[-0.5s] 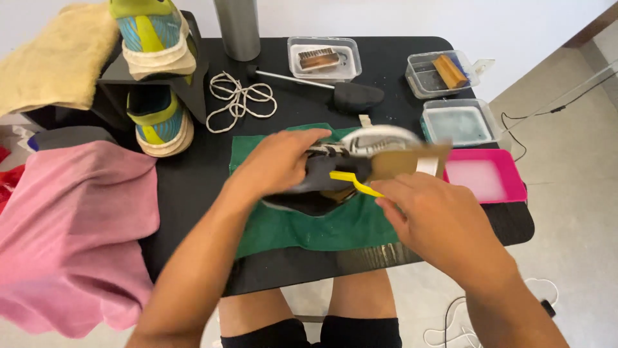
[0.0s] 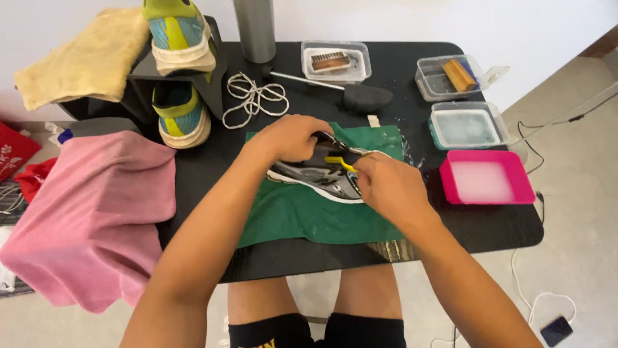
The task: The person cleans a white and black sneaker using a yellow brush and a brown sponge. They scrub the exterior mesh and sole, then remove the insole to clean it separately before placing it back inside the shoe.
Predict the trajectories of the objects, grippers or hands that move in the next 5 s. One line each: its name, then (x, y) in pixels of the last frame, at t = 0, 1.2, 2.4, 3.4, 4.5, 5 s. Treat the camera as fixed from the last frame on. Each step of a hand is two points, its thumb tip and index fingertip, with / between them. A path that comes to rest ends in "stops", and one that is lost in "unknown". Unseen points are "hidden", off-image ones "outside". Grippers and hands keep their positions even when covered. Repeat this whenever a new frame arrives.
white and black sneaker: (323, 172) (304, 161) (325, 167) (324, 172) (327, 169) (319, 162)
yellow brush: (346, 165) (297, 145) (392, 87) (422, 87) (487, 198) (493, 197)
left hand: (315, 139)/(335, 132) (291, 173)/(282, 123) (292, 175)/(279, 124) (292, 174)/(278, 126) (298, 181)/(284, 127) (297, 181)/(277, 127)
right hand: (362, 177)/(360, 176) (313, 152)/(312, 152) (400, 106)/(397, 105) (432, 109)/(420, 107) (485, 221)/(494, 219) (490, 224)/(495, 223)

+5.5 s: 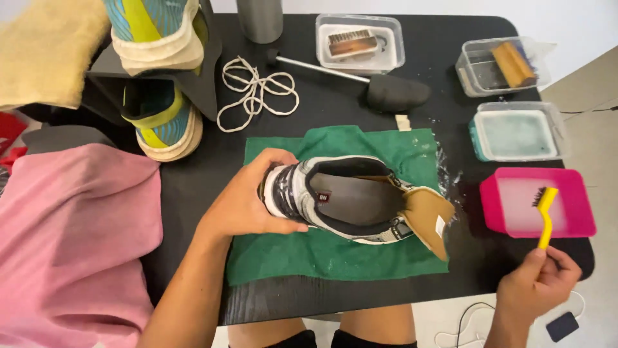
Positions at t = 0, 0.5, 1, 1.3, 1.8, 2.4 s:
white and black sneaker: (346, 200) (367, 219) (359, 225) (360, 224) (377, 228) (424, 259)
yellow brush: (547, 222) (542, 220) (545, 220) (546, 220) (544, 219) (550, 239)
left hand: (305, 231)/(294, 168) (332, 256)/(329, 190) (331, 273)/(304, 186) (315, 282)/(308, 193) (357, 271)/(334, 181) (301, 249)/(327, 232)

